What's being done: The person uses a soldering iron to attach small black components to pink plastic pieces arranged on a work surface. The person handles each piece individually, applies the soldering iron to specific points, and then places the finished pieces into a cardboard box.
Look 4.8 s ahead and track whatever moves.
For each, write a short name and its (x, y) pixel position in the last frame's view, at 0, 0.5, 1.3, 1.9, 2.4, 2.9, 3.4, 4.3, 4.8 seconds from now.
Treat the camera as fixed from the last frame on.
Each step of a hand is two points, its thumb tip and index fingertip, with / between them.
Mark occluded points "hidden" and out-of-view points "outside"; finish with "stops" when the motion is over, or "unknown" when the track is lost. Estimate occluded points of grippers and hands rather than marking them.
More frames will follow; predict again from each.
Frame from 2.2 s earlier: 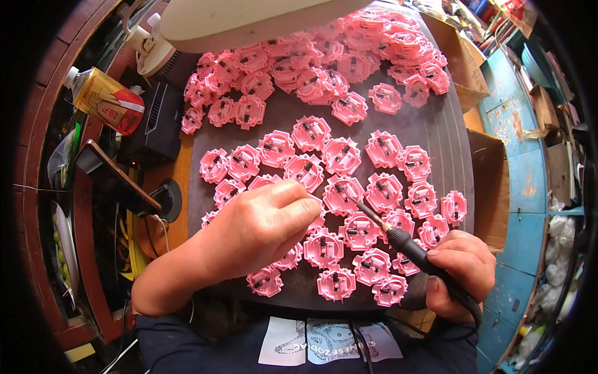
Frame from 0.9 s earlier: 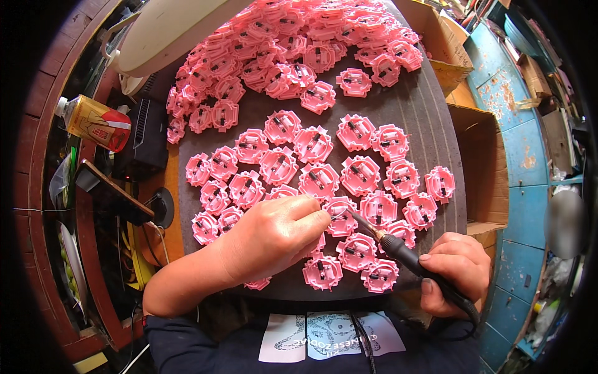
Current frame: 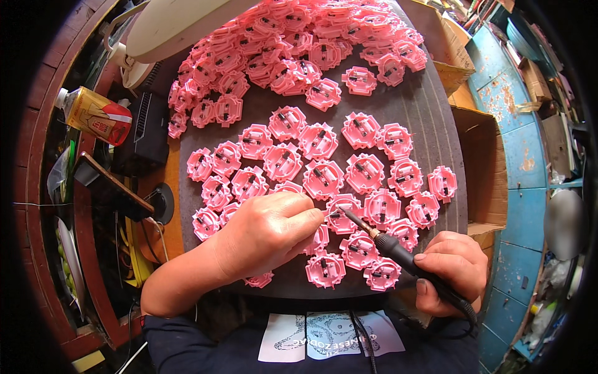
black soldering iron: (394, 249) (393, 248) (394, 249) (405, 254) (400, 256) (399, 256) (412, 259) (434, 278) (457, 264)
thin solder wire: (328, 215) (330, 214) (333, 209) (333, 219) (341, 219) (342, 217) (330, 223) hidden hidden
left hand: (308, 231)/(315, 221) (311, 230)/(318, 222) (315, 226)/(322, 216) (313, 233)/(322, 224) (321, 237)/(329, 228) (323, 234)/(331, 224) (308, 237)/(317, 230) (322, 272)/(337, 263) unknown
right hand: (413, 279)/(417, 258) (410, 277)/(415, 257) (411, 277)/(415, 258) (422, 285)/(429, 264) (419, 284)/(424, 266) (417, 284)/(422, 265) (427, 292)/(436, 269) (443, 314)/(457, 290) (465, 297)/(480, 275)

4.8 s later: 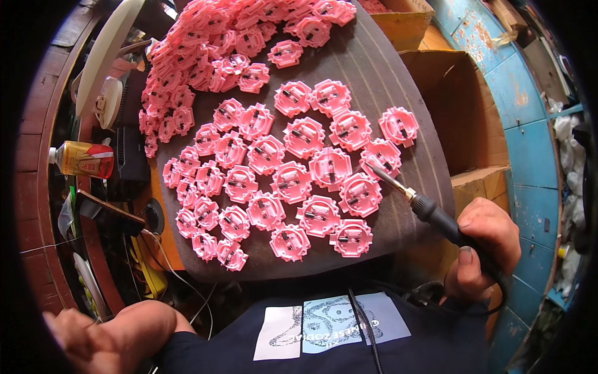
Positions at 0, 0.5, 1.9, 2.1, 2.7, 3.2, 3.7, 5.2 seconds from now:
black soldering iron: (432, 213) (444, 224) (420, 231) (420, 231) (412, 233) (410, 233) (411, 234) (422, 238)
right hand: (453, 253)/(466, 222) (461, 263)/(475, 239) (435, 261)/(447, 241) (436, 261)/(448, 240) (431, 264)/(441, 244) (430, 263)/(441, 243) (430, 263)/(440, 244) (438, 274)/(449, 250)

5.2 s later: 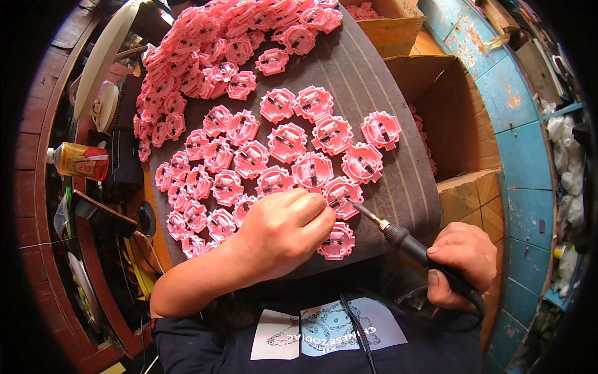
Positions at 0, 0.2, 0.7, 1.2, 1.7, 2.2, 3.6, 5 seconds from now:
black soldering iron: (404, 240) (404, 240) (408, 234) (376, 208) (375, 206) (375, 203) (364, 214) (364, 215)
thin solder wire: (337, 209) (338, 207) (316, 200) (306, 182) (308, 181) (305, 179) (303, 188) (297, 187)
left hand: (319, 226)/(327, 215) (320, 225)/(328, 214) (299, 213)/(307, 205) (290, 197)/(293, 189) (291, 197)/(296, 188) (289, 195)/(293, 187) (288, 205)/(291, 196) (282, 202)/(283, 194)
right hand: (422, 276)/(432, 252) (422, 277)/(431, 253) (425, 270)/(438, 245) (395, 245)/(405, 218) unknown

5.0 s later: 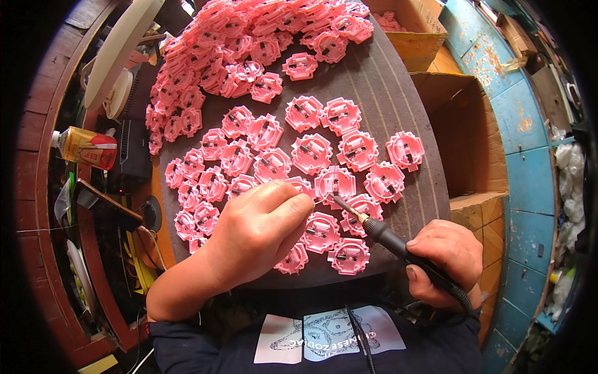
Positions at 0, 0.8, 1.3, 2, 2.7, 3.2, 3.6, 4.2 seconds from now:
black soldering iron: (384, 235) (442, 239) (433, 238) (435, 238) (433, 238) (432, 236) (434, 232) (426, 228)
thin solder wire: (319, 201) (376, 199) (370, 202) (371, 199) (373, 196) (363, 192) stops
left hand: (301, 214)/(304, 207) (349, 218)/(362, 205) (344, 219)/(359, 204) (346, 215)/(357, 204) (349, 212)/(360, 201) (342, 208)/(353, 199) stops
right hand: (400, 268)/(410, 244) (452, 273)/(467, 252) (445, 271)/(457, 252) (447, 270)/(460, 250) (446, 270)/(458, 249) (445, 269)/(458, 248) (444, 266)/(460, 243) (438, 262)/(453, 241)

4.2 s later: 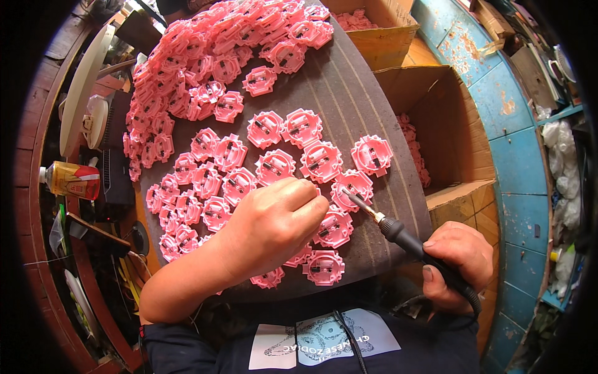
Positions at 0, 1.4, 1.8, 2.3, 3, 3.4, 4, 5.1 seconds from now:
black soldering iron: (399, 235) (408, 229) (413, 227) (436, 208) (426, 196) (427, 197) (421, 197) (425, 207)
thin solder wire: (333, 199) (345, 191) (335, 189) (361, 160) (363, 157) (364, 155) (355, 157) (361, 166)
left hand: (313, 218)/(321, 206) (322, 212)/(332, 198) (317, 205)/(328, 193) (339, 180)/(347, 171) (342, 175)/(349, 166) (343, 174)/(350, 165) (334, 175)/(340, 164) (341, 182)/(345, 174)
right hand: (415, 268)/(429, 246) (424, 261)/(437, 241) (428, 261)/(441, 239) (448, 244)/(464, 220) (439, 230)/(452, 209) (439, 230)/(452, 209) (434, 231)/(448, 209) (440, 239)/(452, 218)

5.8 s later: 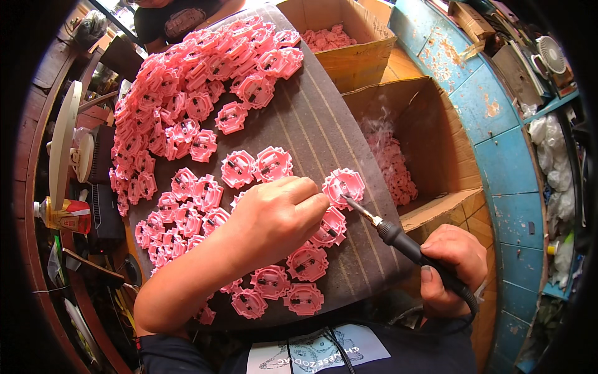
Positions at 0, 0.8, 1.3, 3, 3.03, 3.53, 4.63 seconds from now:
black soldering iron: (397, 238) (399, 238) (398, 240) (404, 208) (404, 209) (355, 229) (346, 231)
thin solder wire: (334, 197) (333, 199) (326, 202) (233, 194) (225, 193) (279, 205) (277, 208)
left hand: (315, 215)/(319, 206) (312, 217)/(318, 210) (306, 219)/(312, 209) (214, 213)/(214, 202) (205, 207)/(204, 196) (265, 224)/(260, 220) (258, 228)/(263, 218)
right hand: (413, 268)/(425, 249) (415, 268)/(427, 248) (415, 269)/(426, 250) (418, 263)/(430, 226) (415, 262)/(428, 225) (373, 260)/(380, 238) (367, 262)/(370, 241)

